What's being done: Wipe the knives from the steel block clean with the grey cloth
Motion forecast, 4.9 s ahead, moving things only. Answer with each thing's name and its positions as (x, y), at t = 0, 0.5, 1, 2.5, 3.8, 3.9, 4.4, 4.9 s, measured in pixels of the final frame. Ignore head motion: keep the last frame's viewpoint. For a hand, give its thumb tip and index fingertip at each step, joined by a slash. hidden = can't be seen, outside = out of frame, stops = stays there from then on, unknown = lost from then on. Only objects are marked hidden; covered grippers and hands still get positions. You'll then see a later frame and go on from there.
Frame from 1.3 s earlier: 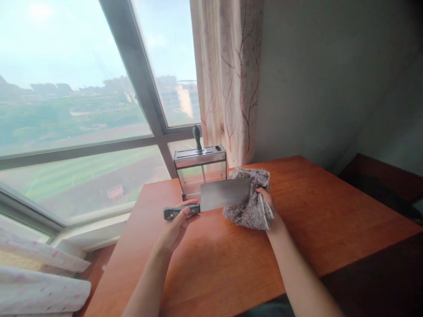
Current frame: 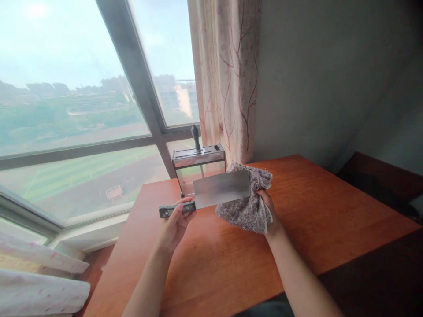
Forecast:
steel cleaver with black handle: (210, 192) (211, 181) (219, 181) (210, 181) (211, 181) (211, 181) (212, 181) (208, 179)
fluffy grey cloth: (249, 203) (238, 199) (230, 210) (235, 200) (235, 195) (234, 198) stops
left hand: (183, 204)/(189, 199) (190, 205)/(194, 196) (205, 209)/(206, 198) (186, 207)/(193, 194) (191, 206)/(196, 195) (188, 205)/(195, 195) (188, 205)/(194, 196) (183, 204)/(190, 195)
right hand: (254, 189)/(247, 187) (249, 192)/(243, 187) (235, 201)/(229, 196) (243, 195)/(237, 191) (242, 199)/(240, 188) (239, 202)/(236, 190) (236, 205)/(234, 192) (239, 216)/(234, 199)

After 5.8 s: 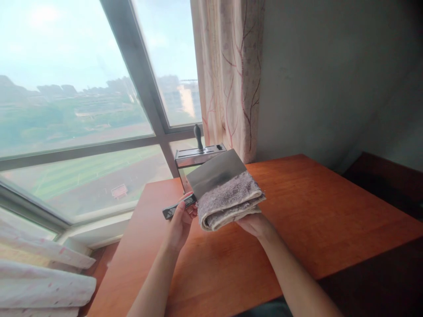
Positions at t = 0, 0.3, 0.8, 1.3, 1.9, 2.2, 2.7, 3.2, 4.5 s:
steel cleaver with black handle: (209, 179) (223, 186) (222, 190) (225, 186) (226, 186) (225, 186) (227, 182) (217, 188) (200, 188)
fluffy grey cloth: (231, 201) (241, 195) (256, 187) (243, 196) (244, 192) (245, 193) (236, 196) hidden (239, 201)
left hand: (184, 202)/(191, 194) (207, 212)/(210, 198) (204, 211)/(208, 199) (211, 214)/(213, 201) (209, 210)/(211, 199) (206, 210)/(208, 199) (212, 210)/(213, 200) (189, 201)/(194, 196) (172, 187)/(179, 188)
right hand: (236, 220)/(234, 197) (237, 203)/(238, 197) (254, 193)/(258, 186) (238, 201)/(239, 197) (241, 196)/(244, 189) (240, 198)/(244, 192) (232, 201)/(236, 195) unknown

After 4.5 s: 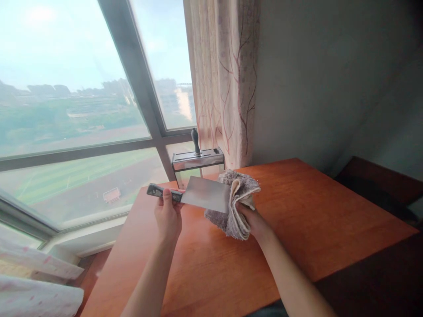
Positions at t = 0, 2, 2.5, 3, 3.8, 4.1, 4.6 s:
steel cleaver with black handle: (197, 192) (201, 216) (200, 219) (203, 233) (202, 236) (199, 237) (186, 220)
fluffy grey cloth: (236, 204) (225, 225) (224, 223) (214, 216) (214, 221) (214, 226) (216, 246)
left hand: (168, 190)/(176, 192) (186, 178)/(189, 187) (186, 181)/(189, 190) (191, 186)/(196, 195) (189, 187)/(194, 196) (188, 188)/(193, 196) (164, 186)/(172, 192)
right hand: (235, 203)/(231, 194) (216, 224)/(214, 211) (214, 222)/(208, 206) (207, 212)/(205, 198) (204, 215)/(201, 201) (205, 219)/(204, 206) (208, 237)/(207, 224)

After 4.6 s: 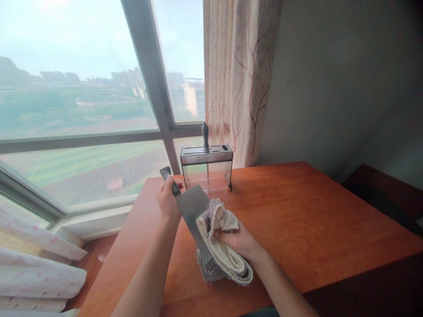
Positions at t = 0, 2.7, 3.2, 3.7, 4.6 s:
steel cleaver with black handle: (192, 213) (218, 192) (224, 189) (233, 191) (239, 183)
fluffy grey cloth: (221, 241) hidden (247, 202) (252, 196) (237, 202)
left hand: (172, 178)/(180, 184) (193, 200)/(202, 202) (203, 203)/(211, 203) (215, 210)/(218, 208) (218, 212)/(217, 209)

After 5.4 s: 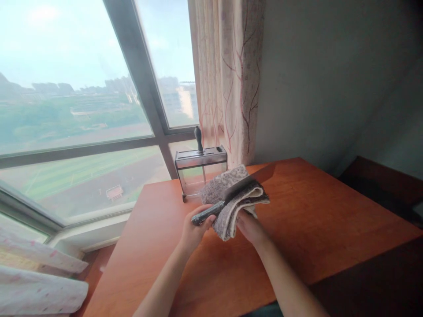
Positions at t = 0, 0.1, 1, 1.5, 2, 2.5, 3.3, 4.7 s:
steel cleaver with black handle: (237, 188) (233, 186) (231, 189) (237, 185) (233, 180) (214, 184) (209, 195) (206, 211)
fluffy grey cloth: (231, 201) (234, 199) (257, 189) (238, 198) (231, 196) (201, 198) (193, 206) (175, 204)
left hand: (215, 216)/(215, 210) (212, 214)/(211, 208) (205, 210)/(206, 213) (214, 214)/(209, 199) (225, 226)/(225, 202) (191, 197)/(195, 191) (187, 196)/(198, 194) (172, 195)/(173, 195)

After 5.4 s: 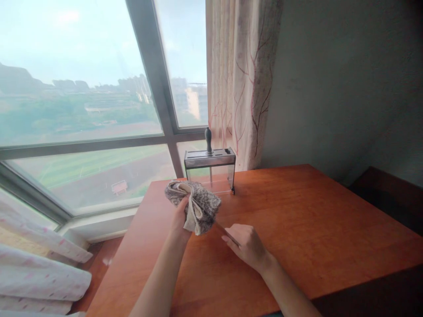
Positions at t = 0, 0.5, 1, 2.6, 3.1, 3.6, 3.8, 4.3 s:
steel cleaver with black handle: (217, 224) (210, 215) (210, 208) (217, 207) (216, 212) (217, 204) (214, 210) (215, 209)
fluffy grey cloth: (196, 204) (183, 205) (168, 205) hidden hidden hidden (178, 203) (184, 202)
right hand: (225, 237)/(228, 243) (230, 230)/(230, 248) (245, 213)/(244, 230) (250, 208)/(253, 224) (248, 209)/(253, 224) (245, 215)/(242, 235) (235, 227)/(234, 237) (236, 224)/(238, 242)

